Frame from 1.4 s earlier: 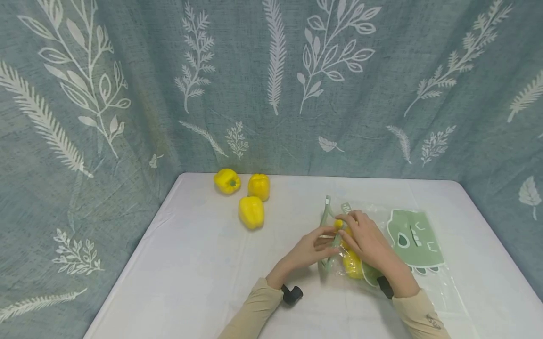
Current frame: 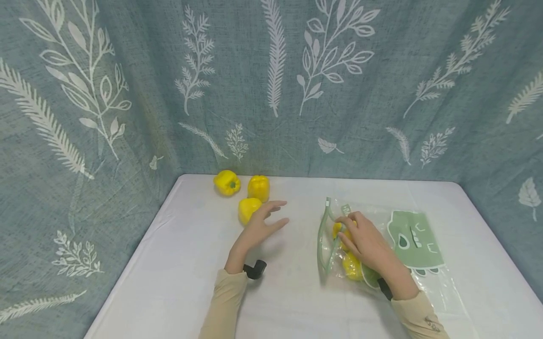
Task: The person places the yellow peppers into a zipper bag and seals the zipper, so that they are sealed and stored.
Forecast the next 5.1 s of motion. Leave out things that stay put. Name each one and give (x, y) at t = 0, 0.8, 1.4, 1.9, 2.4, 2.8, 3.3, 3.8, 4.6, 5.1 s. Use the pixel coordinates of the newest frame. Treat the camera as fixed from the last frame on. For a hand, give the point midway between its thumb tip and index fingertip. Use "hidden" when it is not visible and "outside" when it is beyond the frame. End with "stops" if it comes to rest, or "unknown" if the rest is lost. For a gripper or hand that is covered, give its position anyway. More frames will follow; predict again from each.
yellow bell pepper: (249, 212) (249, 212) (251, 214) (251, 214) (250, 217) (258, 218) (271, 221) (286, 226) (310, 237) (320, 243)
left hand: (276, 210) (246, 201) (242, 202) (240, 204) (238, 209) (245, 211) (258, 213) (272, 218) (295, 228) (307, 236)

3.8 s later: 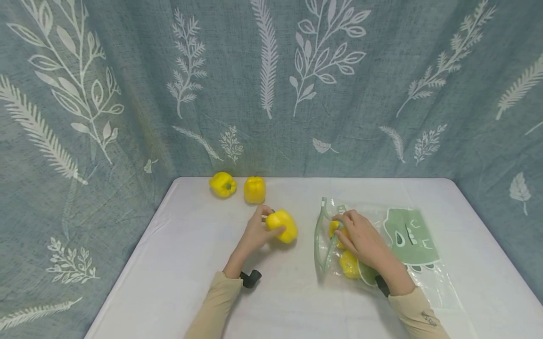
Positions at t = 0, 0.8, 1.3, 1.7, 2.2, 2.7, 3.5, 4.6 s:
yellow bell pepper: (282, 227) (306, 237) (316, 244) (319, 246) (324, 251) (328, 253) (337, 259) (349, 263)
yellow bell pepper: (351, 265) (351, 265) (351, 265) (351, 265) (353, 265) (357, 265) (363, 265) (381, 247)
left hand: (267, 219) (291, 229) (303, 237) (304, 240) (302, 244) (305, 248) (313, 254) (325, 263)

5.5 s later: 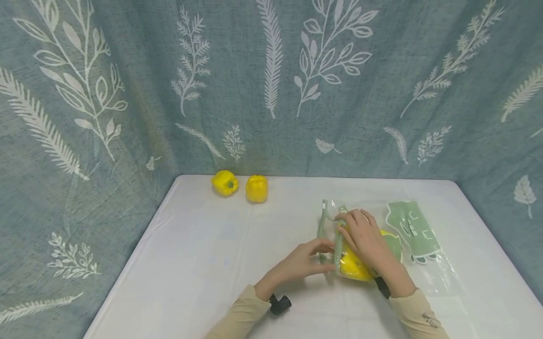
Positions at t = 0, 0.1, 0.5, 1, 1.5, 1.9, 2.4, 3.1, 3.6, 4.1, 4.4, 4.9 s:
yellow bell pepper: (256, 188) (256, 188) (256, 188) (256, 188) (256, 188) (256, 188) (258, 188) (257, 189) (257, 191) (258, 192) (261, 195) (268, 199)
left hand: (323, 253) (317, 247) (298, 231) (280, 216) (266, 201) (258, 194) (254, 188) (252, 183) (250, 184) (251, 186) (253, 188) (259, 192)

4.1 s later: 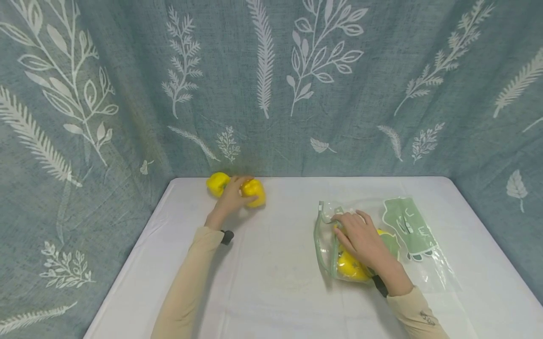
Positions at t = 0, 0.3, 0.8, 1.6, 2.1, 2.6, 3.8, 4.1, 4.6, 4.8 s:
yellow bell pepper: (253, 193) (256, 196) (264, 199) (283, 214) (291, 219) (301, 226) (316, 237) stops
left hand: (246, 187) (248, 189) (254, 193) (270, 206) (278, 211) (288, 217) (304, 229) (298, 230) stops

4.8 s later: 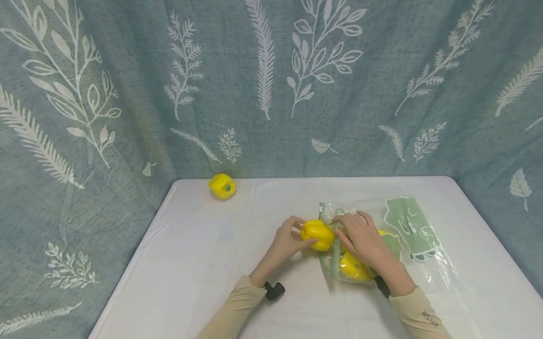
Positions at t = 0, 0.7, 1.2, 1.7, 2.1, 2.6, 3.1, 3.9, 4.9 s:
yellow bell pepper: hidden hidden (360, 223) (363, 222) (366, 222) (369, 220) (372, 219) stops
yellow bell pepper: (317, 235) (326, 235) (332, 236) (334, 234) (339, 233) (343, 233) (349, 233) hidden hidden
yellow bell pepper: (385, 245) (385, 245) (385, 245) (389, 246) (393, 247) (395, 247) (397, 249) stops
left hand: (300, 229) (308, 231) (311, 232) (312, 231) (315, 232) (320, 232) (325, 232) (324, 234) (285, 219)

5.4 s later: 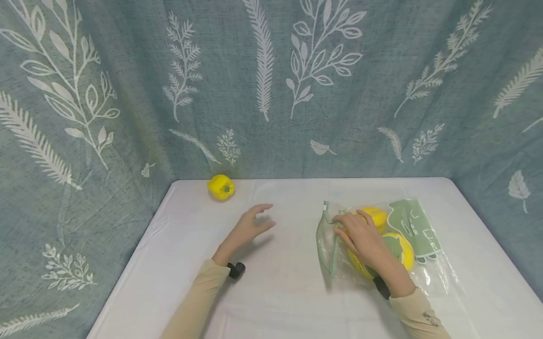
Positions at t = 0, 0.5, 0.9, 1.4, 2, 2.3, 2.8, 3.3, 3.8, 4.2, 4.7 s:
yellow bell pepper: (221, 187) (221, 187) (221, 187) (222, 187) (222, 186) (223, 186) (222, 186) (221, 187) (220, 188) (224, 188) (233, 191)
left hand: (263, 212) (245, 206) (230, 197) (220, 188) (217, 185) (216, 184) (217, 184) (213, 184) (212, 184) (216, 185) (224, 187)

